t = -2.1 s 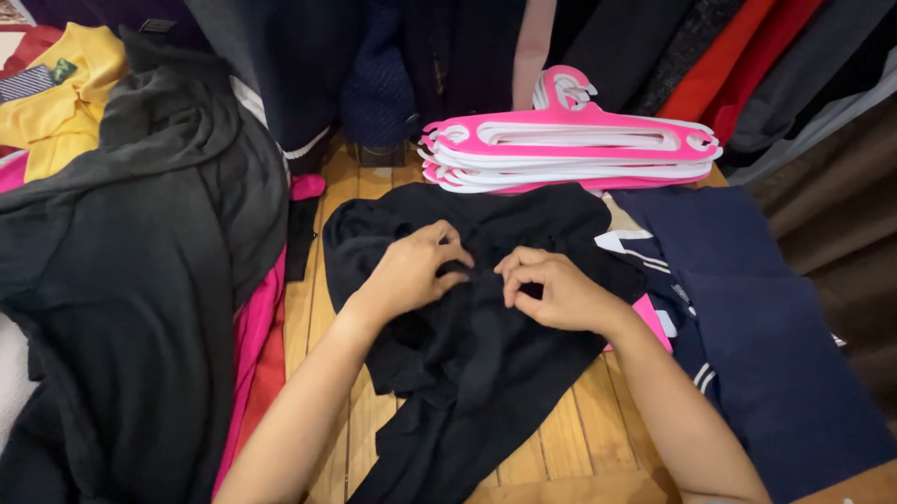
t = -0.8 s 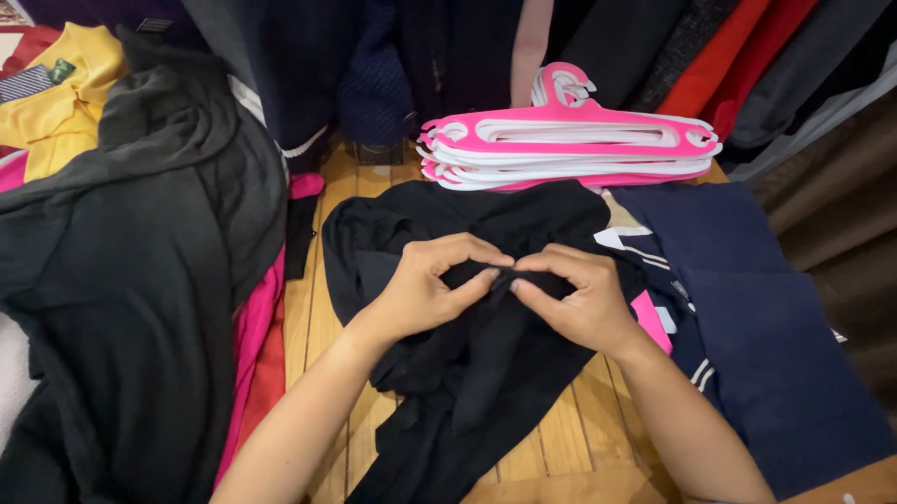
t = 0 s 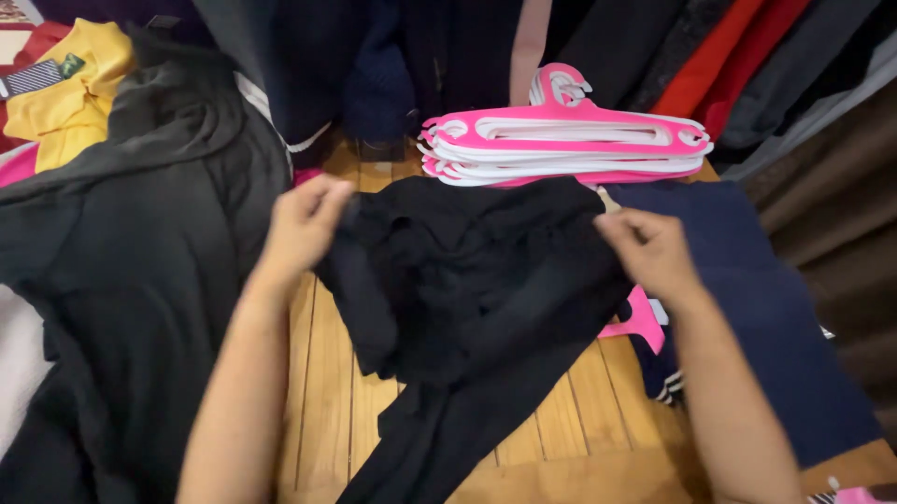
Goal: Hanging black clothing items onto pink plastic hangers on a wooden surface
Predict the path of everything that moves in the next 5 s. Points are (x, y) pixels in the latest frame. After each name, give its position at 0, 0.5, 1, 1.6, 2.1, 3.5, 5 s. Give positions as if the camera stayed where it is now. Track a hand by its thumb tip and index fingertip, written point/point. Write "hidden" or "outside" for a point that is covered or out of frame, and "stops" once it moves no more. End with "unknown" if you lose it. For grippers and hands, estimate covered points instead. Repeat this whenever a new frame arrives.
black long-sleeved top: (469, 297) (481, 298) (471, 306) (440, 273) (441, 292) (473, 310) (448, 315)
pink plastic hanger: (566, 116) (566, 116) (566, 116) (566, 116) (566, 116) (571, 122) (533, 261)
left hand: (347, 188)/(353, 196) (405, 238)/(403, 220) (439, 257)/(441, 238) (193, 159)/(202, 149) (172, 178)/(181, 162) (398, 226)/(399, 218) (378, 168)/(374, 137)
right hand: (600, 220)/(598, 224) (589, 265)/(596, 261) (505, 255)/(508, 229) (622, 199)/(605, 170) (667, 205)/(663, 189) (579, 168)/(577, 153) (547, 314)/(558, 302)

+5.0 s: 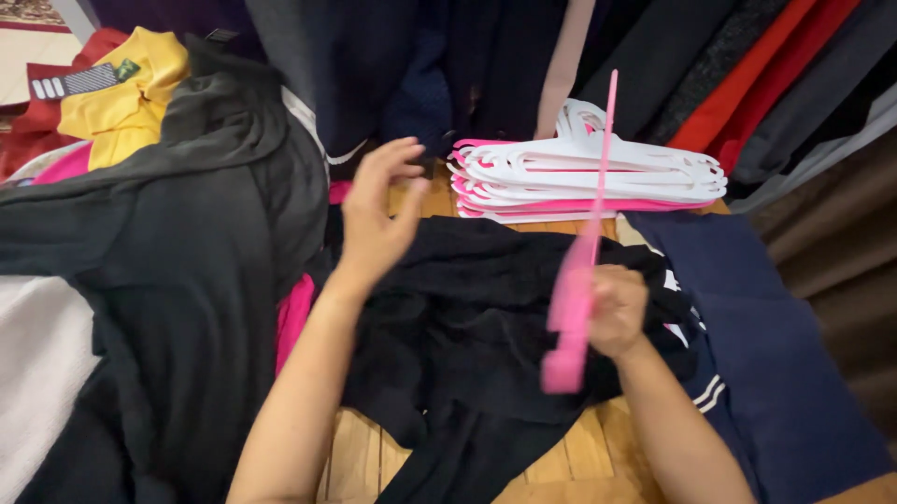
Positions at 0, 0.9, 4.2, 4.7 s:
pink plastic hanger: (579, 273) (649, 313) (596, 351) (609, 333)
left hand: (421, 179)/(421, 149) (414, 236)/(416, 236) stops
right hand: (581, 327)/(587, 317) (641, 418)/(579, 388) (565, 477)/(571, 483) (567, 427)/(567, 453)

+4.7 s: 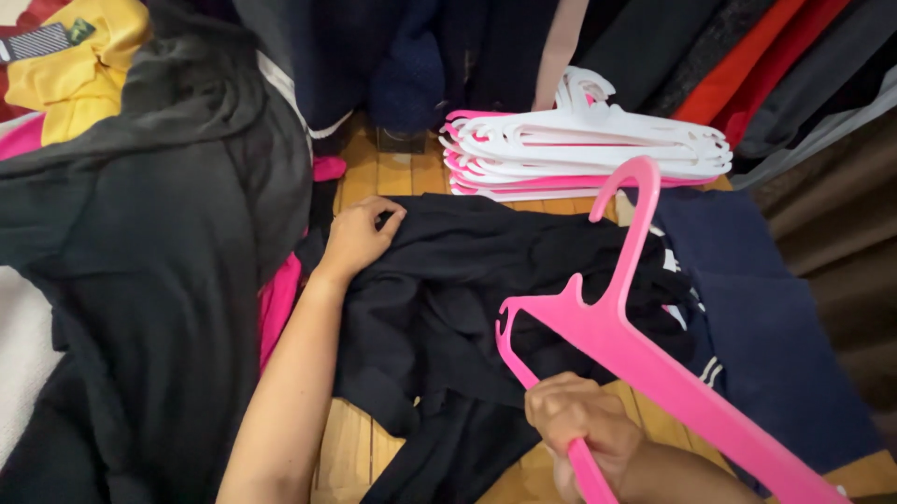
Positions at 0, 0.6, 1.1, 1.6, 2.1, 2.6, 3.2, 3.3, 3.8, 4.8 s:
black long-sleeved top: (469, 308) (469, 308) (465, 308) (468, 307) (469, 295) (470, 292) (469, 292) (462, 290) (451, 276) (476, 290)
pink plastic hanger: (611, 336) (568, 336) (648, 153) (561, 162) (547, 214) (582, 191) (561, 204) (571, 197) (592, 172) (555, 200)
left hand: (401, 216)/(403, 214) (407, 226)/(407, 213) (382, 220)/(373, 198) (365, 227)/(356, 209) (347, 170)/(345, 172) (360, 173)/(363, 176) (337, 187)/(327, 184) (311, 195)/(308, 183) (249, 124)/(255, 117) (423, 206)/(409, 210)
right hand: (562, 431)/(561, 453) (572, 488)/(540, 446) (627, 295)/(576, 311) (503, 236)/(528, 236) (492, 261)/(511, 266) (520, 227)/(544, 231) (489, 253)/(518, 254) (500, 243)/(526, 246) (529, 219)/(551, 221) (489, 241)/(507, 244)

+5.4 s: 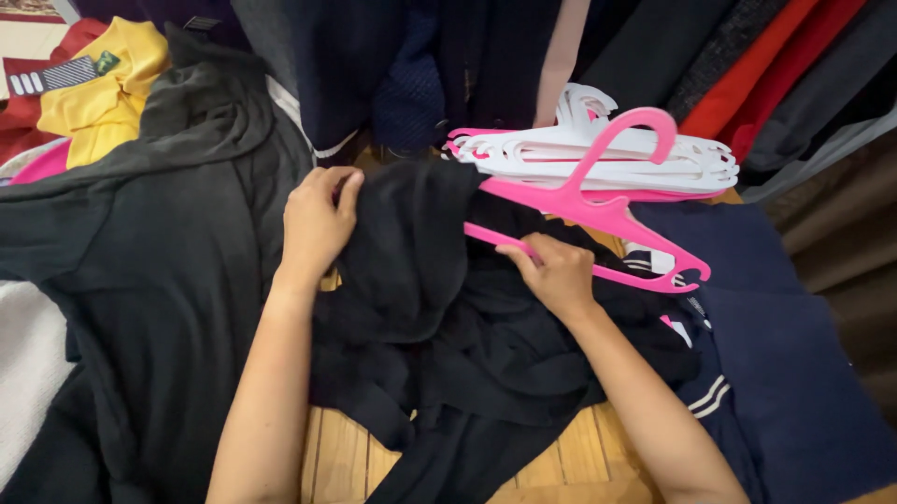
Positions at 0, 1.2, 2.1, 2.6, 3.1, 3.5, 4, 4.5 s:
black long-sleeved top: (465, 311) (468, 314) (467, 306) (466, 309) (462, 306) (467, 313) (463, 317) (455, 326)
pink plastic hanger: (568, 207) (567, 222) (574, 210) (587, 220) (582, 219) (564, 212) (447, 149) (487, 238)
left hand: (360, 172)/(359, 163) (414, 188)/(407, 176) (396, 188)/(371, 161) (317, 150)/(329, 161) (346, 168)/(355, 182) (414, 189)/(407, 159) (390, 190)/(377, 171) (421, 233)/(411, 212)
right hand: (502, 249)/(523, 252) (518, 259)/(532, 283) (519, 244)/(531, 254) (531, 247)/(547, 270) (530, 248)/(546, 270) (513, 250)/(531, 260) (550, 213)/(556, 218) (516, 251)/(522, 239)

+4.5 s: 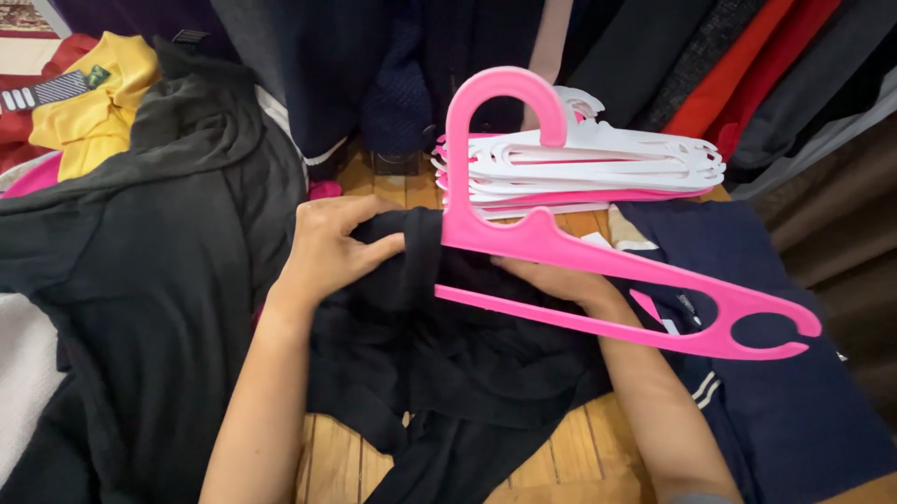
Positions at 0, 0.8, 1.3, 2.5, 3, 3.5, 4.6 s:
black long-sleeved top: (448, 329) (447, 318) (445, 308) (443, 318) (440, 339) (442, 326) (455, 340)
pink plastic hanger: (476, 241) (409, 169) (377, 143) (368, 144) (468, 244) (427, 256) (437, 238)
left hand: (411, 237)/(400, 217) (338, 185)/(339, 185) (309, 177)/(316, 172) (327, 173)/(329, 203) (385, 180)/(382, 177) (324, 157)/(327, 158) (428, 253)/(419, 237)
right hand: (508, 252)/(514, 240) (495, 247)/(504, 208) (649, 170)/(645, 177) (496, 266)/(501, 262) (494, 291)/(466, 262) (516, 274)/(496, 263) (469, 270)/(465, 231)

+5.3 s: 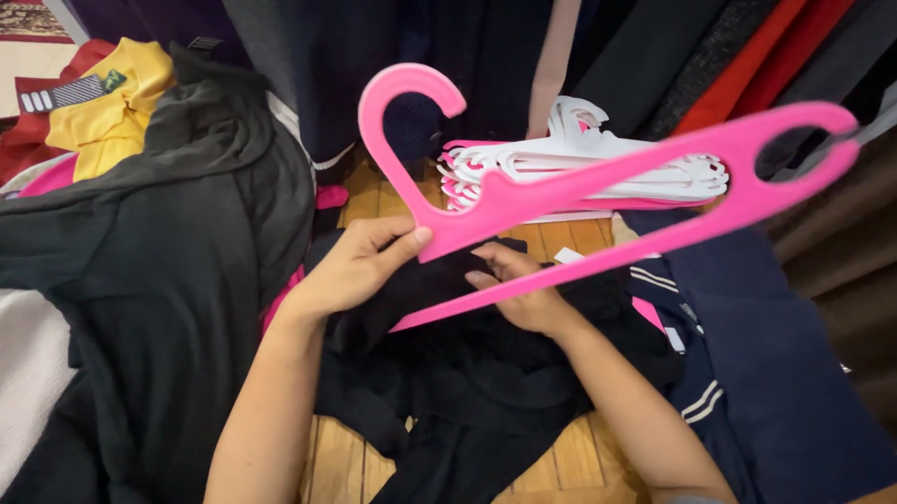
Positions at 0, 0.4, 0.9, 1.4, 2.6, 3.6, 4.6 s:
black long-sleeved top: (462, 343) (456, 315) (470, 295) (469, 308) (467, 305) (449, 294) (453, 276)
pink plastic hanger: (448, 238) (350, 160) (289, 129) (334, 154) (401, 179) (560, 170) (577, 151)
left hand: (429, 231)/(428, 260) (342, 187)/(342, 184) (280, 148)/(270, 156) (328, 163)/(317, 168) (386, 196)/(358, 202) (248, 193)/(268, 155) (249, 188)/(264, 151)
right hand: (470, 282)/(463, 264) (621, 193)/(625, 173) (741, 189)/(753, 155) (639, 176)/(635, 194) (534, 246)/(536, 214) (613, 204)/(624, 170) (631, 198)/(646, 155)

